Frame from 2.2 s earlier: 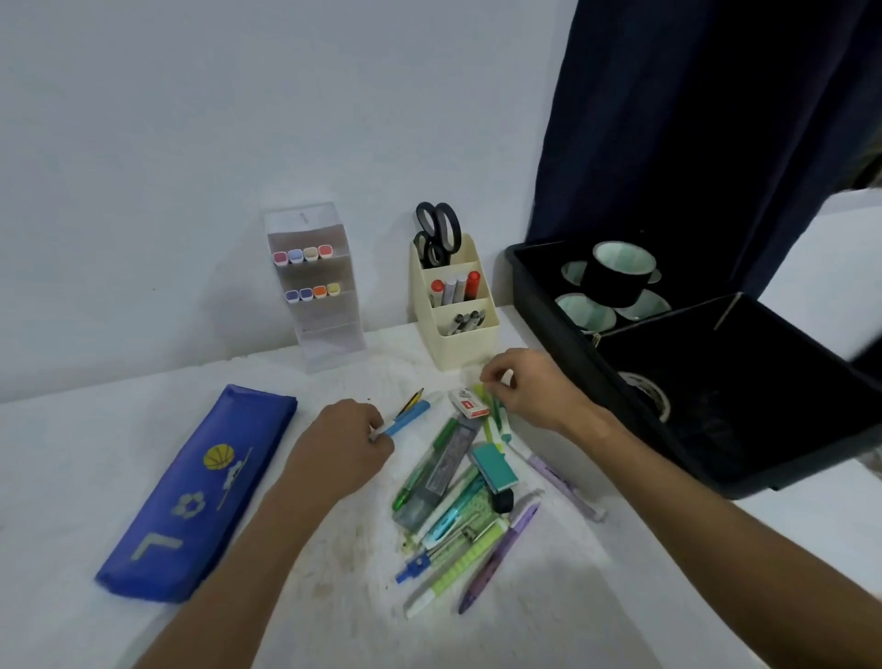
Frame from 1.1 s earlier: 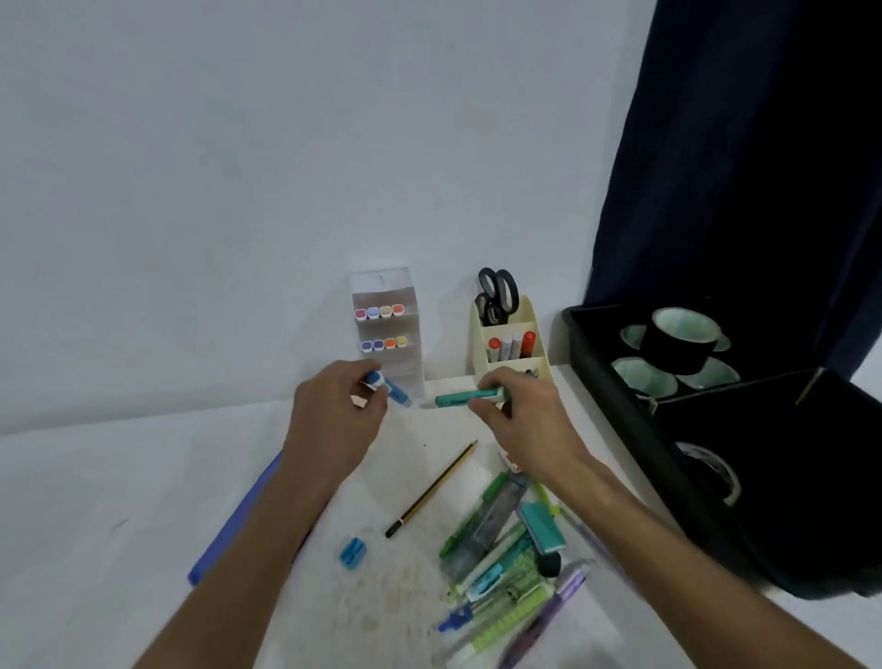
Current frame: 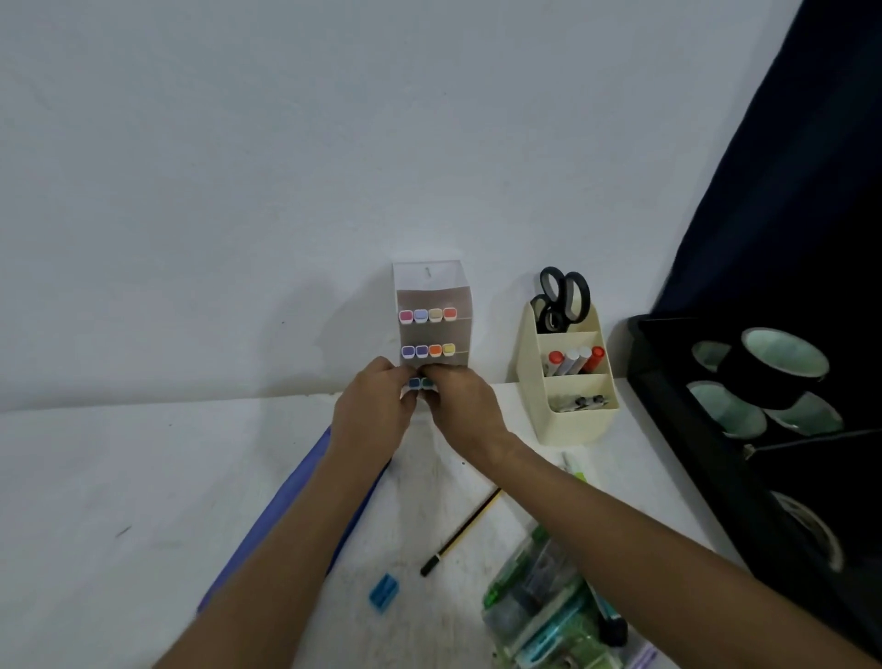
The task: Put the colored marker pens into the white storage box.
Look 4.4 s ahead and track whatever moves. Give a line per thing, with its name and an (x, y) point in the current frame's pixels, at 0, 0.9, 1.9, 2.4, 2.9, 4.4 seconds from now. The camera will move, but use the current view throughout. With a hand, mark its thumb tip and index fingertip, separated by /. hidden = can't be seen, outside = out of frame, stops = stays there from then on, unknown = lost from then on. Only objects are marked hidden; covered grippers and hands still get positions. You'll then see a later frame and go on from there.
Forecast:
lime green marker: (575, 469) (575, 469) (585, 522) (602, 542) (494, 394) (436, 382)
lilac marker: hidden hidden (682, 624) (680, 609) (594, 457) (448, 382)
left hand: (413, 381)/(413, 372) (410, 381)/(406, 369) (595, 515)/(611, 505) (617, 543)/(631, 532) (520, 394)/(518, 373) (433, 378)/(429, 365)
right hand: (421, 388)/(413, 368) (431, 392)/(423, 376) (667, 592)/(670, 572) (725, 652)/(733, 664) (602, 456)/(603, 456) (450, 386)/(439, 375)

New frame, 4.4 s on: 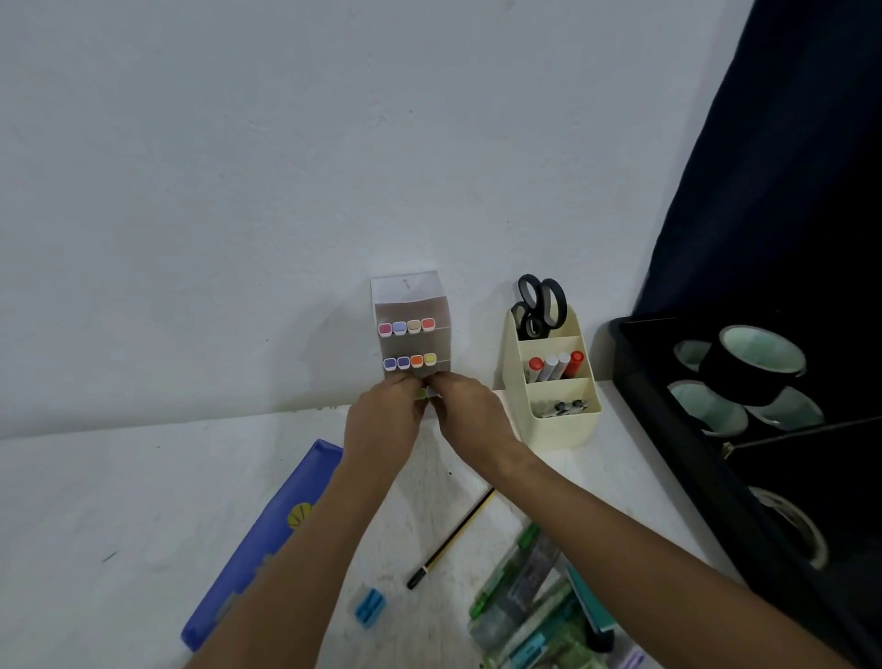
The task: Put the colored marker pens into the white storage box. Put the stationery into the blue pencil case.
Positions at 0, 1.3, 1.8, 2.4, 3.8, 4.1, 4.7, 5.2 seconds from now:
light yellow-green marker: hidden outside (493, 460) (457, 396) (444, 387) stops
blue pencil case: (265, 545) (265, 545) (265, 545) (265, 545) (265, 545) (265, 545) (302, 541) (508, 492)
yellow and black pencil: (452, 538) (452, 538) (452, 538) (452, 538) (452, 538) (452, 538) (452, 538) (469, 524)
left hand: (417, 389)/(413, 376) (385, 508)/(385, 494) (398, 495)/(395, 484) (398, 492)/(397, 480) (396, 488)/(395, 476) (368, 476)/(379, 461) (298, 559)/(293, 578) (502, 510)/(506, 489)
right hand: (434, 395)/(423, 385) outside (522, 463)/(517, 464) (465, 408)/(463, 403) (443, 405)/(429, 376) (413, 480)/(411, 470) (338, 557)/(345, 561) (552, 507)/(524, 467)

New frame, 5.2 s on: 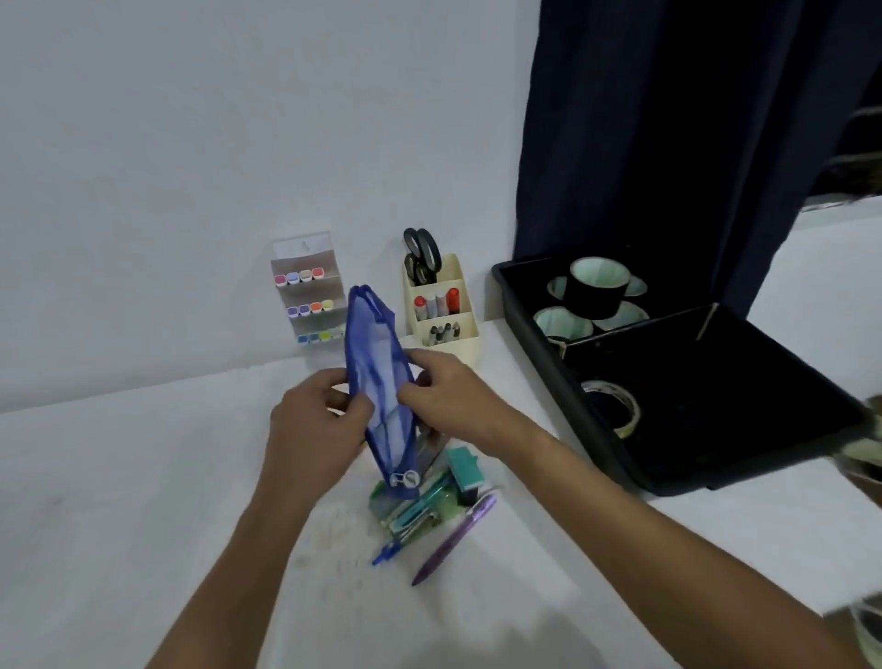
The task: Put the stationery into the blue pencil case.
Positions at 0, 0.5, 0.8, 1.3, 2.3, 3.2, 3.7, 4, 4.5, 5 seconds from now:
blue pencil case: (382, 389) (540, 408) (519, 404) (523, 417) (517, 419) stops
yellow and black pencil: (371, 428) (385, 417) (394, 411) (491, 413) hidden hidden hidden hidden hidden hidden
flat gray plastic case: (413, 468) (413, 468) (413, 468) (413, 468) (435, 448) (509, 409) hidden hidden hidden hidden
dark green pen: (408, 457) (408, 457) (408, 457) (408, 457) (408, 457) hidden hidden (413, 445) (398, 459) (501, 411)
left hand: (363, 391)/(365, 376) (430, 397)/(437, 397) (372, 425)/(372, 418) (481, 402)/(481, 416) (439, 447)/(413, 439) (490, 390)/(495, 407) (459, 391)/(468, 389) (433, 447)/(419, 432) (412, 437)/(405, 443) (493, 388)/(497, 399)
right hand: (402, 386)/(387, 365) (550, 377)/(541, 378) (531, 382)/(514, 337) (532, 376)/(516, 337) (527, 375)/(513, 348) (522, 377)/(518, 375) (524, 374)/(515, 365) (517, 377)/(506, 361) (517, 363)/(518, 371) (518, 360)/(517, 369)

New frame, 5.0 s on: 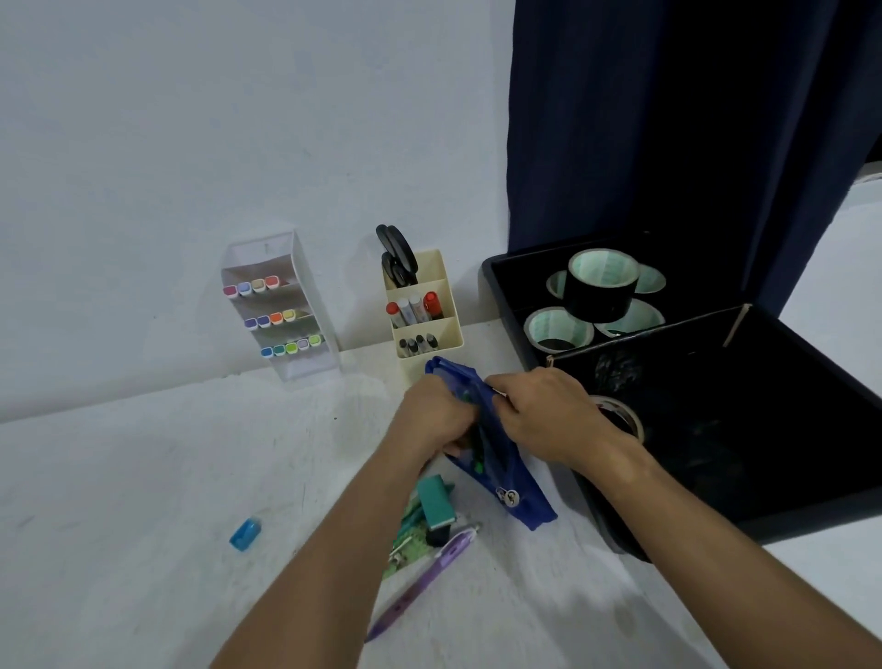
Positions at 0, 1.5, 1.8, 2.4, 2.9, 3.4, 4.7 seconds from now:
dark green pen: (475, 439) (485, 420) (485, 420) (485, 420) hidden hidden hidden
pale green and white pen: hidden (375, 476) (432, 431) (481, 423) stops
teal pen: (411, 517) (411, 517) (411, 517) (411, 517) (408, 515) (351, 487) (469, 441)
left hand: (468, 411)/(472, 425) (362, 492)/(357, 479) (447, 424)/(437, 410) (446, 416)/(457, 405) (404, 519)/(406, 505) (327, 482)/(322, 466) (398, 441)/(405, 434)
right hand: (492, 383)/(494, 391) (486, 391)/(483, 390) (494, 382)/(494, 392) (490, 385)/(488, 392) (477, 396)/(475, 397) (475, 399)/(476, 403) (475, 394)/(451, 372)

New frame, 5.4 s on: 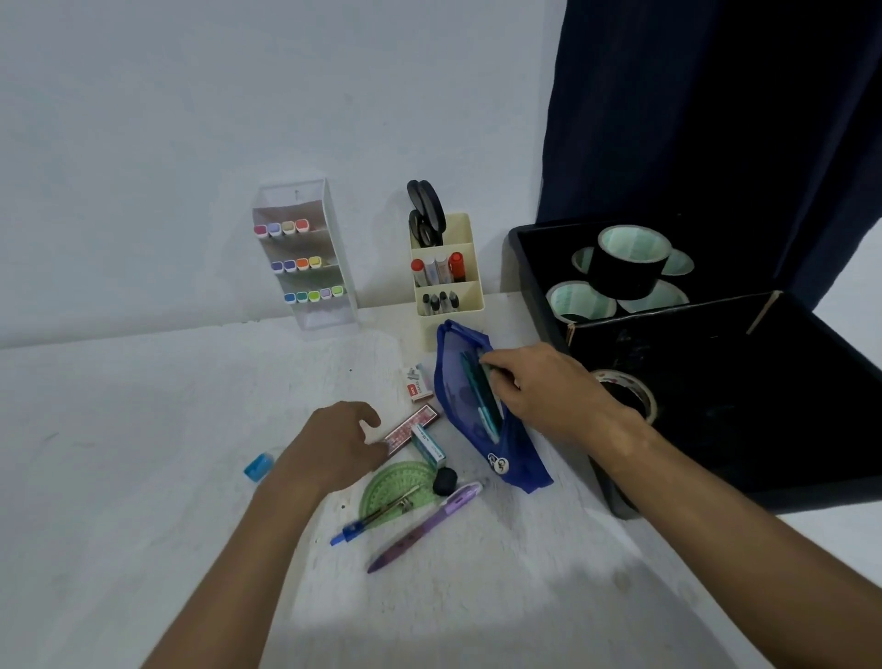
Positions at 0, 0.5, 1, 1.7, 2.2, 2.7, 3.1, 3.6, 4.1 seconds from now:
blue pencil case: (484, 407) (487, 404) (500, 403) (492, 403) (493, 403) (497, 405) (497, 404) (509, 399) (498, 408)
pink-labelled pencil lead case: (407, 430) (399, 395) (490, 371) (492, 383) stops
purple pen: (426, 526) (426, 526) (426, 526) (426, 526) (426, 497) (471, 392) (482, 399) hidden hidden
left hand: (392, 442)/(382, 417) (386, 422)/(384, 423) (487, 374)/(485, 385) (436, 476)/(422, 479) (445, 488)/(426, 493) (468, 377)/(469, 390) (465, 375)/(462, 377) (466, 369)/(466, 381) (412, 405)/(411, 403)
right hand: (489, 365)/(481, 366) (498, 356)/(494, 359) (507, 354)/(502, 361) (498, 358)/(483, 342) (505, 359)/(486, 348) (500, 355)/(487, 346) (501, 352)/(486, 344) (503, 350)/(491, 349) (504, 354)/(499, 359)

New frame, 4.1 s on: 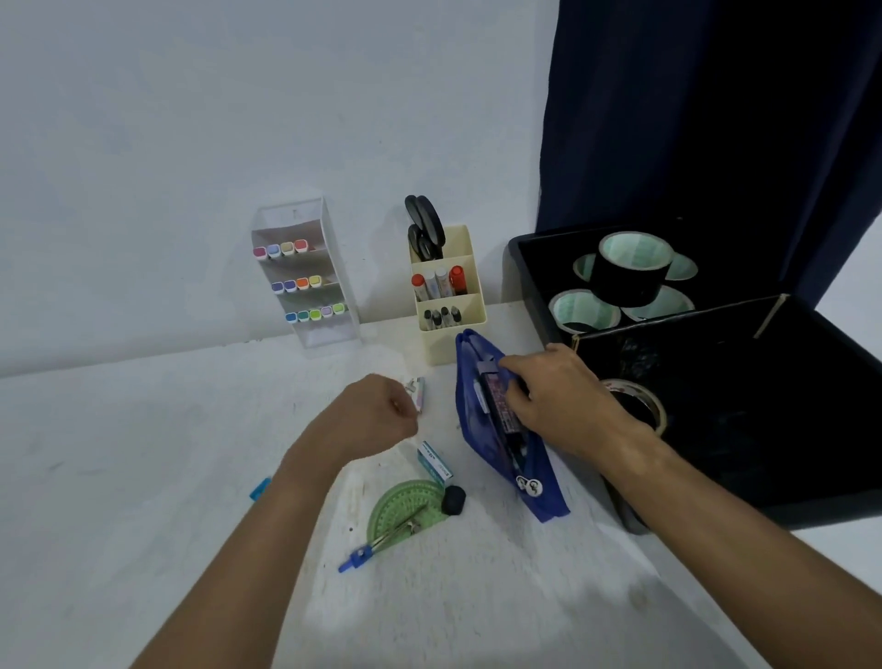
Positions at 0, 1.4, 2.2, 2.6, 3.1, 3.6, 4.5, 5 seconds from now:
metal compass with blue top: (382, 541) (479, 421) (480, 423) (480, 423) (480, 423) hidden hidden hidden
green protractor: (405, 510) (405, 510) (410, 502) (426, 494) (429, 385) (496, 418) (496, 430) (496, 430)
small black eraser: (453, 501) (453, 501) (453, 501) (453, 501) (453, 501) (453, 501) (486, 528) (502, 448)
left hand: (417, 424)/(416, 421) (459, 388)/(461, 401) (409, 530)/(401, 468) (392, 501)/(396, 485) (432, 383)/(431, 380) (473, 401)/(466, 423) (486, 520)/(482, 501) (495, 441)/(488, 434)

